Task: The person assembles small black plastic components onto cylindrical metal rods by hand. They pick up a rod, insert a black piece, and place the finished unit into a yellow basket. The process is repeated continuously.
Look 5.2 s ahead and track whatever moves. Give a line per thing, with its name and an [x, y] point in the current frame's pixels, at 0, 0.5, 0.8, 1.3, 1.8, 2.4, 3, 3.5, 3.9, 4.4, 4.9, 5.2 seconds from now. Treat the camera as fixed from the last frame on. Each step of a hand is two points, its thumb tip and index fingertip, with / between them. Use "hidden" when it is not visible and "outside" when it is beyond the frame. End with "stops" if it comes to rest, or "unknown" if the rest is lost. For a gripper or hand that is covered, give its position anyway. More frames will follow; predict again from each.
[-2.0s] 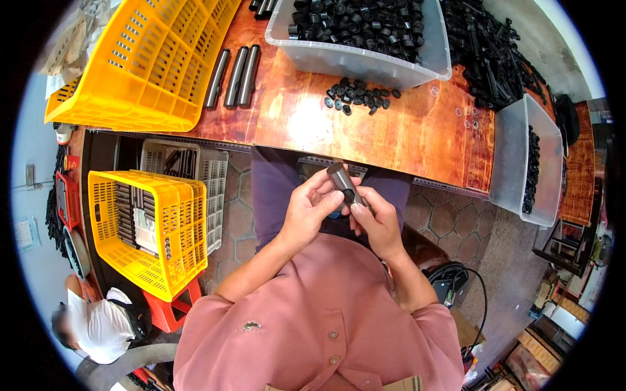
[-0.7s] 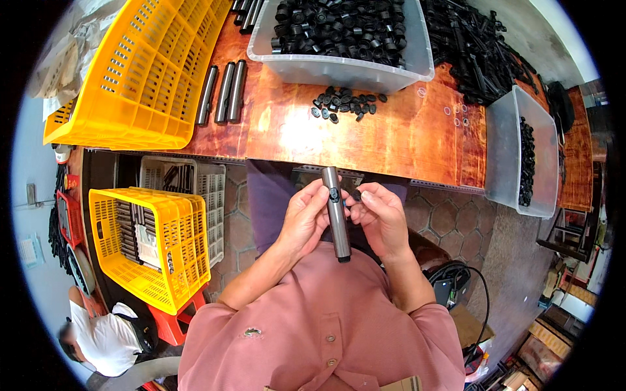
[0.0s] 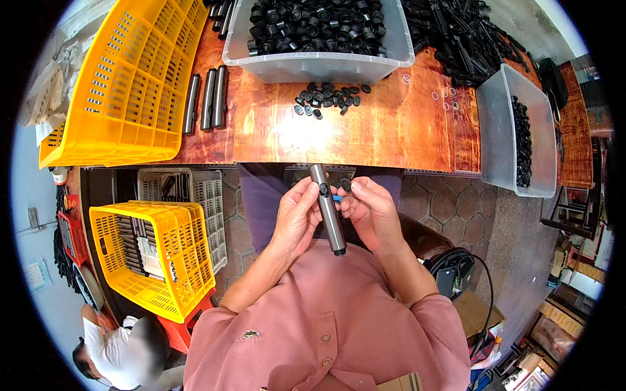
dark metal rod with side hole: [328, 209] [328, 209] [330, 209] [330, 210] [322, 216] [325, 230] [330, 225] [331, 216] [331, 216] [329, 214] [327, 199] [331, 198]
small black oval cap: [345, 184] [346, 183] [348, 186] [346, 188] [334, 197] [336, 214] [339, 210] [341, 207] [340, 210] hidden hidden hidden
left hand: [313, 181]/[327, 180] [314, 182]/[326, 182] [315, 182]/[327, 182] [316, 182]/[329, 178] [321, 186]/[340, 191] [334, 194]/[352, 200] [335, 200]/[350, 194] [337, 210]/[343, 186] [336, 212]/[340, 186] [338, 211]/[339, 188] [330, 197]/[330, 174] [325, 206]/[319, 177]
right hand: [357, 183]/[350, 181] [358, 181]/[349, 179] [354, 187]/[351, 181] [355, 184]/[348, 182] [347, 199]/[344, 193] [355, 216]/[347, 214] [352, 210]/[346, 205] [353, 204]/[349, 192] [350, 205]/[348, 200] [345, 207]/[344, 201] [333, 210]/[344, 176] [329, 211]/[340, 180]

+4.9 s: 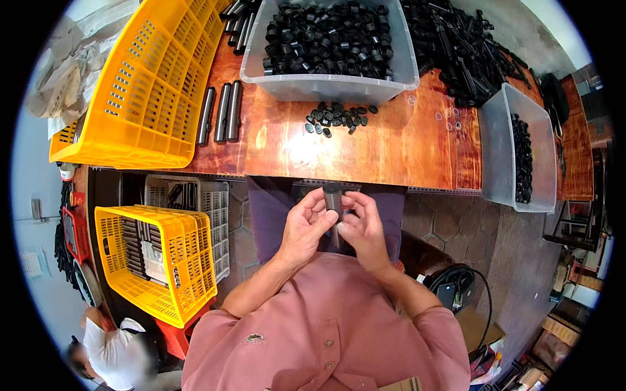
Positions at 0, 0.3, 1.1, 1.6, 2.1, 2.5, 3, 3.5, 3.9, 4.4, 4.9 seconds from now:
dark metal rod with side hole: [334, 213] [337, 213] [342, 213] [342, 216] [340, 218] [342, 220] [339, 214] [338, 229] stops
left hand: [336, 212]/[337, 190] [332, 220]/[326, 192] [335, 219]/[330, 193] [335, 222]/[330, 196] [333, 228]/[328, 199] [335, 225]/[330, 199] [335, 219]/[327, 197] [330, 241]/[327, 218] [329, 242]/[328, 217] [334, 239]/[331, 215] [334, 237]/[330, 218]
right hand: [339, 224]/[350, 193] [335, 225]/[346, 196] [342, 224]/[345, 207] [342, 224]/[346, 209] [342, 230]/[347, 209] [344, 229]/[349, 210] [342, 223]/[346, 207] [347, 240]/[346, 220] stops

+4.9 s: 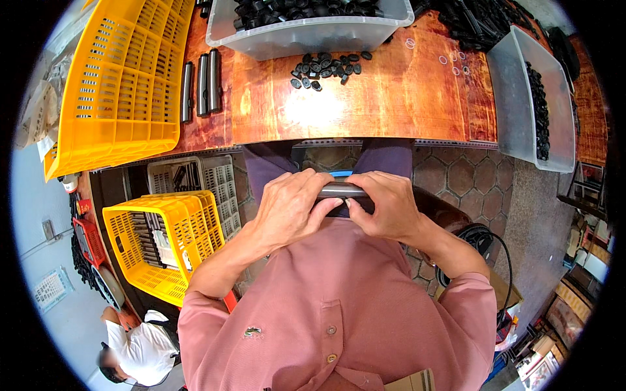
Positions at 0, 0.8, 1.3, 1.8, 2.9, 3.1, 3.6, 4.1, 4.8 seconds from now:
dark metal rod with side hole: [341, 191] [346, 188] [346, 186] [345, 165] [323, 173] [321, 172] [321, 167] [323, 168] [321, 180]
left hand: [336, 202]/[329, 181] [339, 200]/[333, 178] [339, 195]/[332, 177] [336, 163]/[333, 153] [283, 160]/[299, 156] [281, 161]/[296, 155] [281, 159]/[296, 151] [280, 160]/[296, 152] [292, 143]/[312, 149]
right hand: [355, 201]/[353, 181] [357, 196]/[356, 179] [356, 193]/[356, 178] [351, 169]/[348, 151] [328, 76]/[317, 66] [327, 74]/[319, 64] [378, 108]/[379, 101] [378, 115]/[379, 105] [380, 115]/[380, 106]

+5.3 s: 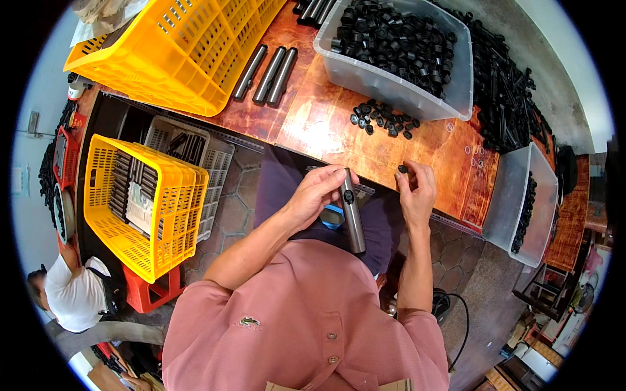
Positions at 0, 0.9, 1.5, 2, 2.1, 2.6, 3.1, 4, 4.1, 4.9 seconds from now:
dark metal rod with side hole: [352, 210] [354, 211] [356, 209] [358, 201] [358, 201] [361, 201] [357, 198] [356, 198] [358, 198] [358, 206]
small black oval cap: [402, 169] [401, 169] [396, 176] [361, 192] [362, 192] [357, 193] hidden hidden hidden hidden
left hand: [344, 169]/[355, 182] [341, 169]/[355, 181] [343, 167]/[356, 180] [347, 169]/[356, 177] [348, 170]/[357, 178] [350, 174]/[357, 177] [355, 191]/[355, 166] [355, 198]/[350, 163] [357, 198]/[351, 164] [352, 212]/[350, 176]
right hand: [403, 174]/[407, 166] [403, 174]/[408, 168] [397, 182]/[403, 176] [363, 200]/[371, 190] [364, 200]/[372, 190] [359, 201]/[369, 194] [354, 203]/[363, 191] [354, 207]/[363, 197] [355, 207]/[364, 197] [358, 214]/[366, 200]

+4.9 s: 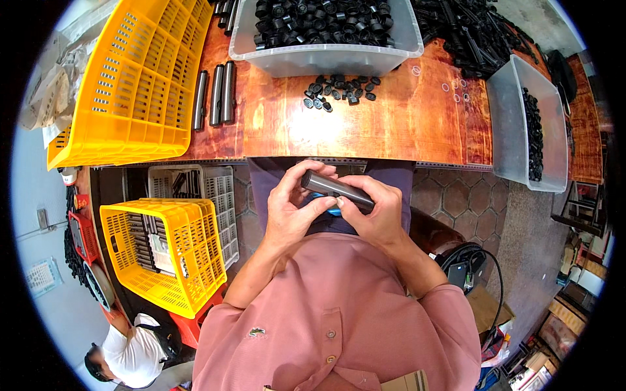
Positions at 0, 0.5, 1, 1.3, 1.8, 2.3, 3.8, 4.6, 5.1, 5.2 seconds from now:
dark metal rod with side hole: [337, 190] [332, 189] [337, 183] [340, 184] [338, 187] [328, 189] [336, 160] [347, 182] [345, 179] [341, 179]
bunch of three dark metal rods: [213, 98] [213, 98] [213, 98] [213, 98] [213, 98] [213, 98] [213, 98] [216, 103] [225, 115] [222, 127]
left hand: [333, 198]/[318, 163] [329, 191]/[315, 165] [333, 184]/[321, 159] [336, 189]/[325, 160] [336, 189]/[321, 165] [306, 168]/[313, 157] [257, 89]/[225, 78] [240, 95]/[214, 84] [242, 106]/[224, 94] [242, 122]/[221, 107]
right hand: [341, 197]/[344, 181] [334, 196]/[338, 184] [337, 191]/[339, 178] [343, 193]/[343, 179] [341, 195]/[342, 182] [333, 195]/[321, 185] [348, 180]/[345, 163] [359, 195]/[356, 181] [356, 190]/[354, 178] [353, 190]/[350, 178]

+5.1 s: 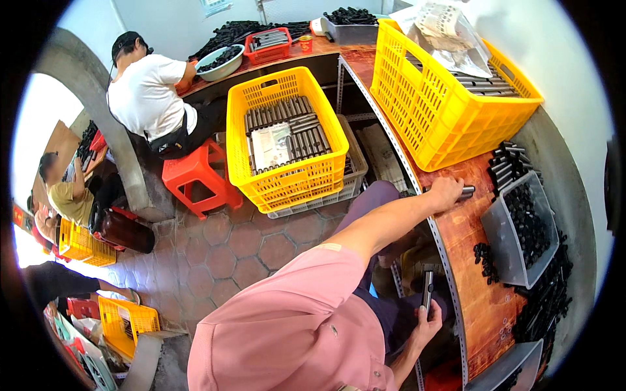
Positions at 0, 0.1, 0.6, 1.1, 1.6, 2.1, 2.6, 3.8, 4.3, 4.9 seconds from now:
dark metal rod with side hole: [427, 294] [427, 292] [413, 285] [408, 299] [408, 298] [405, 300] [404, 300] [406, 299] [398, 266] [389, 222]
bunch of three dark metal rods: [453, 194] [452, 197] [295, 124] [281, 153] [274, 153] [275, 156] [275, 155] [276, 158] [286, 138] [286, 138]
left hand: [451, 200]/[456, 184] [445, 206]/[452, 187] [309, 134]/[300, 130] [283, 157]/[279, 160] [279, 155]/[276, 158] [277, 156]/[272, 159] [275, 153]/[272, 157] [271, 164]/[265, 167] [287, 121]/[285, 119] [346, 206]/[351, 192]
right hand: [423, 306]/[430, 300] [423, 303]/[429, 297] [411, 294]/[416, 288] [407, 309]/[411, 305] [406, 307]/[411, 303] [404, 308]/[409, 305] [403, 307]/[407, 306] [405, 309]/[409, 305] [401, 276]/[407, 268] [377, 235]/[388, 215]

